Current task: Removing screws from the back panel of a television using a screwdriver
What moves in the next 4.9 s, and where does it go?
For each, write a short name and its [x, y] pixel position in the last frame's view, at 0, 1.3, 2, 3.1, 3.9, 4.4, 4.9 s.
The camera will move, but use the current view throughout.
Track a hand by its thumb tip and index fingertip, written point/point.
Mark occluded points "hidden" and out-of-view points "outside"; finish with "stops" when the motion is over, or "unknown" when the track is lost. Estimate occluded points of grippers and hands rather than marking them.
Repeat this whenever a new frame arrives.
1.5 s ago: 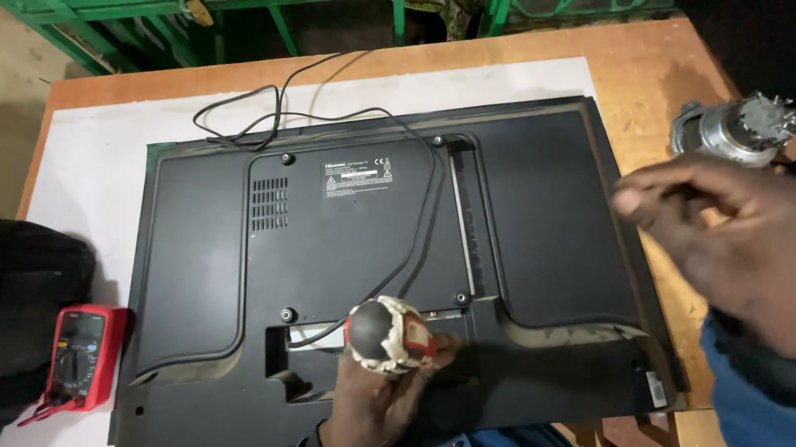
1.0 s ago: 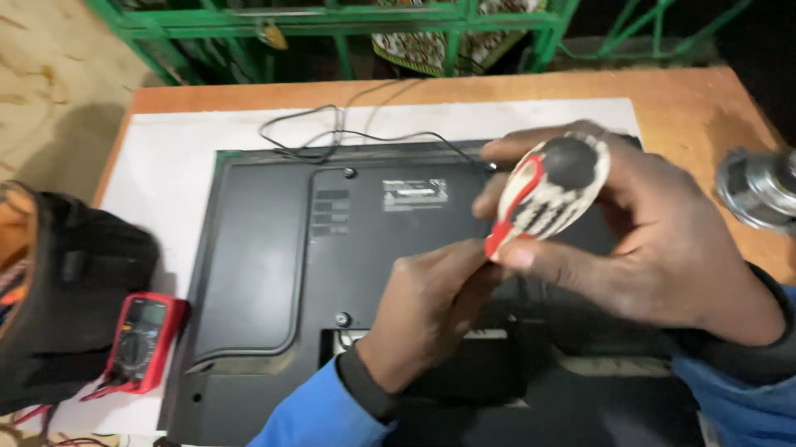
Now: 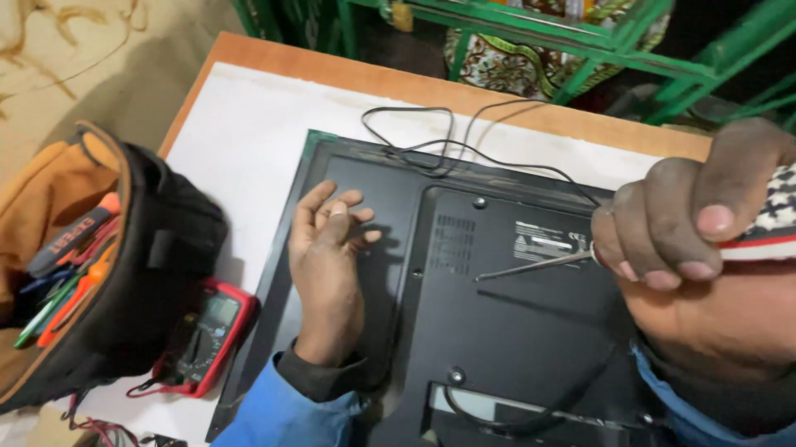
red and white screwdriver: [659, 242] [434, 209] [486, 236] [466, 225] [460, 192] [460, 185] [449, 196]
left hand: [341, 210]/[331, 187] [372, 208]/[387, 200] [435, 265]/[457, 274] [448, 262]/[444, 251] [444, 258]/[441, 253] [438, 255]/[436, 261] [413, 279]/[438, 240]
right hand: [772, 190]/[719, 232] [461, 172]/[421, 216] [500, 220]/[443, 217] [495, 199]/[464, 159] [394, 229]/[410, 197] [401, 232]/[413, 202] [396, 234]/[421, 216]

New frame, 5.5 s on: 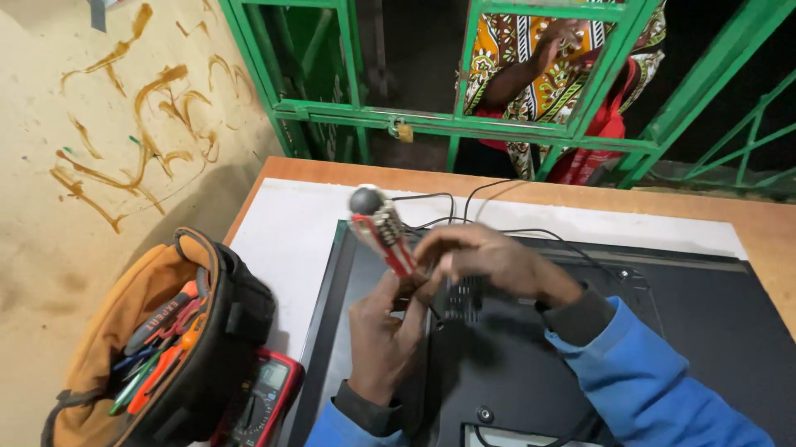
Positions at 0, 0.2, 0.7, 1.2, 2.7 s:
red and white screwdriver: [387, 240] [362, 251] [326, 260] [411, 302] outside
left hand: [433, 286]/[425, 287] [424, 282]/[418, 283] [424, 287]/[426, 289] [471, 314]/[472, 324] [755, 341]/[727, 306]
right hand: [443, 266]/[416, 269] [444, 320]/[420, 302] [477, 321]/[470, 311] [665, 339]/[661, 339] outside

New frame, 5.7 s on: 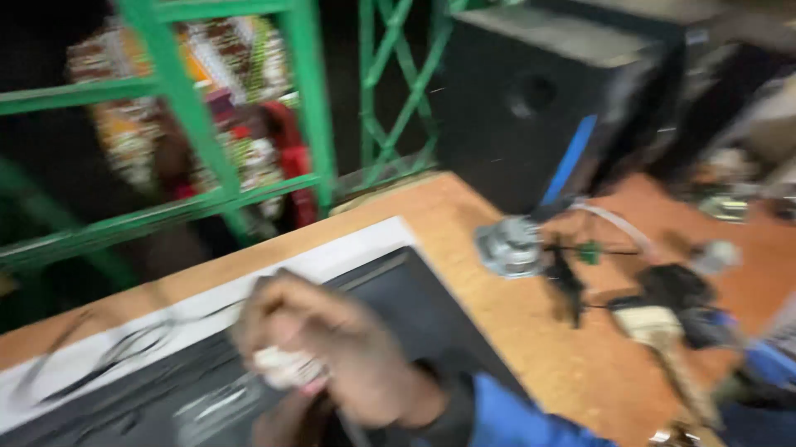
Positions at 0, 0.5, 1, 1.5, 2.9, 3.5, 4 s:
red and white screwdriver: [294, 370] [273, 390] [317, 349] [326, 339] [305, 334] [235, 377] [186, 382]
right hand: [280, 324]/[257, 341] [269, 326]/[259, 368] [334, 268]/[307, 328] [318, 275]/[289, 327] [225, 403]/[266, 371] [274, 368]/[247, 330] [332, 409]/[313, 398]

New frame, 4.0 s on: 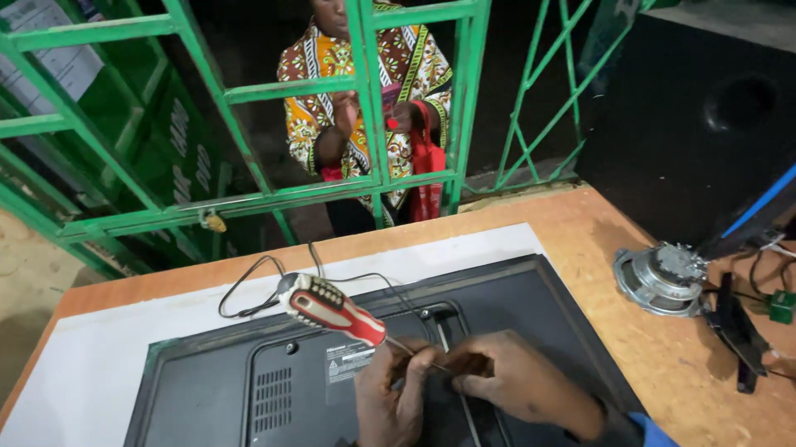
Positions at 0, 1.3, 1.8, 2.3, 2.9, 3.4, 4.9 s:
red and white screwdriver: [351, 322] [361, 351] [364, 356] [354, 345] [437, 321] [458, 323] [510, 330]
left hand: [425, 352]/[427, 349] [453, 347]/[455, 343] [454, 350]/[456, 346] [438, 342]/[446, 338] [478, 360]/[481, 357] [474, 372]/[473, 380] [496, 373]/[498, 360]
right hand: [456, 383]/[439, 369] [662, 260]/[655, 259] [690, 256]/[681, 253] [574, 275]/[571, 279] [492, 337]/[476, 302] [478, 344]/[465, 317] [525, 319]/[490, 305]

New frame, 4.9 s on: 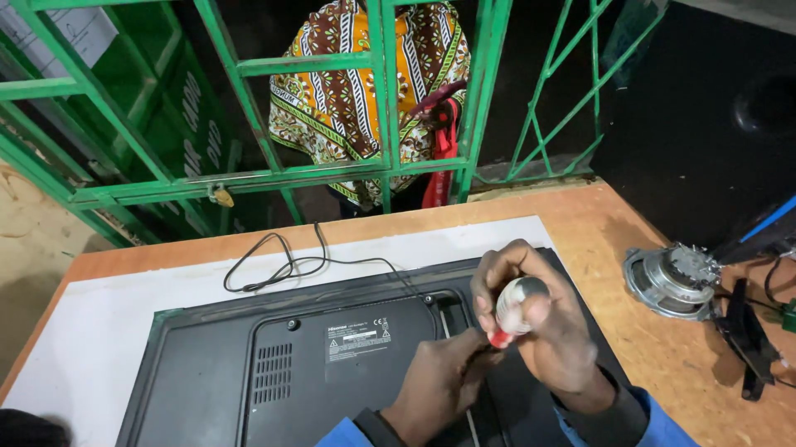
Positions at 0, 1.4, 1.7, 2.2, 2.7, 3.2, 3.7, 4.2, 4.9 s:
red and white screwdriver: [512, 317] [441, 307] [438, 306] [415, 306] [411, 305] [423, 306] [515, 318] [454, 230] [350, 214]
left hand: [495, 360]/[498, 348] [475, 349]/[468, 345] [476, 352]/[471, 346] [463, 346]/[462, 341] [463, 346]/[462, 344] [468, 352]/[467, 349] [500, 367]/[506, 339] [370, 331]/[368, 316] [272, 273]/[287, 272]
right hand: [529, 303]/[494, 289] [490, 360]/[473, 303] [486, 379]/[480, 357] [498, 399]/[493, 400] [566, 319]/[552, 311] [676, 280]/[673, 276] [527, 333]/[522, 261] [435, 246]/[463, 194] [342, 232]/[364, 171]

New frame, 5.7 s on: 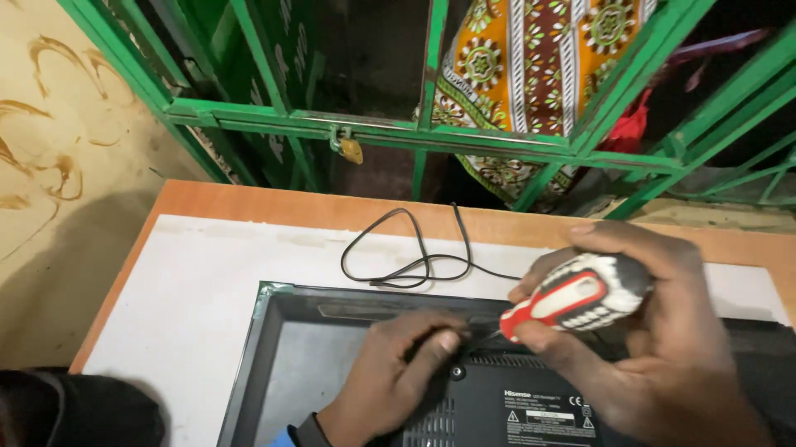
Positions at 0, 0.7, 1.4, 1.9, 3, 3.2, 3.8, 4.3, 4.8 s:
red and white screwdriver: [553, 307] [507, 305] [500, 297] [522, 303] [493, 280] [502, 280] [426, 253] [418, 260] [611, 276]
left hand: [453, 337]/[466, 334] [479, 350]/[471, 355] [487, 349]/[485, 341] [498, 351]/[483, 339] [463, 353]/[467, 328] [476, 345]/[471, 312] [465, 335]/[455, 326] [504, 356]/[486, 344] [735, 391]/[709, 390]
right hand: [528, 341]/[585, 241] [585, 282]/[505, 283] [590, 249]/[473, 314] [538, 349]/[488, 290] [429, 337]/[460, 302] [429, 329]/[460, 299] [506, 333]/[484, 285] [499, 383]/[482, 365] [720, 435]/[721, 440]

